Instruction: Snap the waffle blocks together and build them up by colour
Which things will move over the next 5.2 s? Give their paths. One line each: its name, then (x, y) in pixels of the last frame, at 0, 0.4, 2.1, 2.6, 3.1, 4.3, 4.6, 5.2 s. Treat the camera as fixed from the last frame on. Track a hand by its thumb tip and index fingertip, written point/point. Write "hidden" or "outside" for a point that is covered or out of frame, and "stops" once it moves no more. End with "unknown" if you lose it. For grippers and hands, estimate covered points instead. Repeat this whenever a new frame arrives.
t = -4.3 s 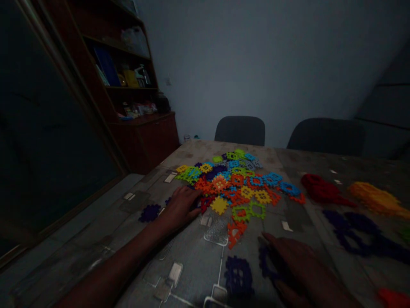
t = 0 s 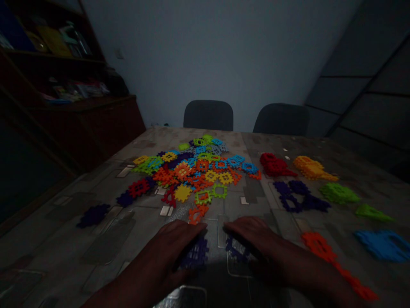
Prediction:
purple square waffle block with large hole: (238, 246) (240, 248) (252, 239) (267, 230) (252, 243) (291, 196) (289, 194) (291, 197)
right hand: (263, 265)/(227, 226) (258, 263)/(228, 225) (263, 257)/(240, 209) (277, 251)/(253, 208) (261, 261)/(240, 221) (298, 215)/(283, 181) (299, 210)/(283, 181) (304, 211)/(289, 181)

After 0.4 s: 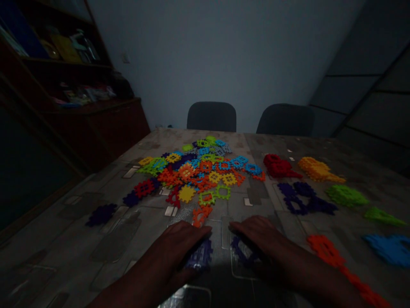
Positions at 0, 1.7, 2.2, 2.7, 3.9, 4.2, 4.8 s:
purple square waffle block with large hole: (244, 250) (256, 241) (271, 232) (256, 245) (296, 197) (293, 196) (296, 198)
right hand: (262, 266)/(231, 226) (267, 260)/(244, 211) (282, 254)/(256, 210) (266, 263)/(243, 223) (303, 217)/(287, 182) (304, 212)/(287, 183) (309, 213)/(294, 183)

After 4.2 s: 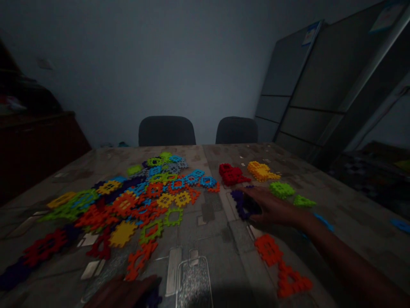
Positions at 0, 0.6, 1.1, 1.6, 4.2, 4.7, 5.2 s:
purple square waffle block with large hole: (242, 203) (244, 205) (246, 211) stops
purple slotted square waffle block: hidden hidden (212, 231) (244, 183) (249, 192) (248, 188) (249, 188)
right hand: (252, 217)/(236, 191) (257, 216)/(241, 190) (277, 208)/(266, 193) (283, 207)/(272, 195) (250, 185)/(251, 181) unknown

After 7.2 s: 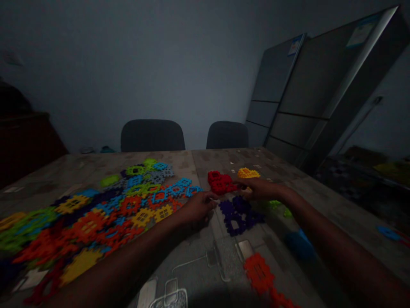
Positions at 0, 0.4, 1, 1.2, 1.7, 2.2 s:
left hand: (217, 204)/(220, 202) (224, 205)/(225, 205) (235, 202)/(233, 202) (241, 202)/(239, 199) (240, 202)/(237, 199) (211, 210)/(219, 202)
right hand: (245, 200)/(230, 187) (243, 214)/(226, 194) (243, 194)/(237, 185) (243, 199)/(242, 193) (244, 200)/(243, 195) (263, 210)/(254, 200)

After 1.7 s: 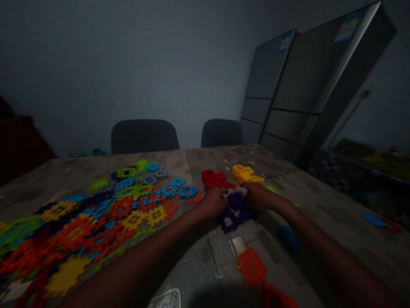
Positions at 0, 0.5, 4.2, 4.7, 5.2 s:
red square waffle block: hidden hidden outside outside (61, 304)
left hand: (234, 199)/(231, 196) (204, 208)/(212, 200) outside outside outside
right hand: (238, 197)/(238, 191) (257, 205)/(247, 197) unknown

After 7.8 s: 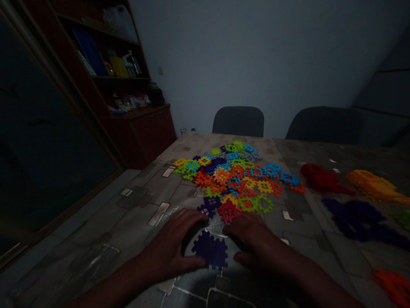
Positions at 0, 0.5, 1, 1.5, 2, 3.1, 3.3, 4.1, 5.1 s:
solid purple square waffle block: (217, 253) (215, 252) (204, 254) (180, 226) stops
solid purple square waffle block: (204, 245) (213, 246) (203, 248) (178, 223) (177, 221) (179, 223) stops
dark purple waffle block: (212, 203) (212, 203) (212, 203) (208, 202) (204, 205) (204, 205) (204, 205) (206, 204) (201, 206)
left hand: (207, 270)/(209, 223) (207, 269)/(217, 227) (200, 272)/(215, 229) (171, 240)/(187, 205) (172, 234)/(184, 201) (173, 238)/(188, 204) (174, 238)/(188, 204) (175, 235)/(187, 202) (176, 241)/(190, 205)
right hand: (237, 257)/(222, 235) (240, 242)/(227, 231) (222, 211)/(221, 211) (216, 213)/(215, 205) (216, 216)/(211, 211) (216, 224)/(202, 203) (212, 227)/(201, 205) (223, 213)/(210, 202) (216, 216)/(204, 206)

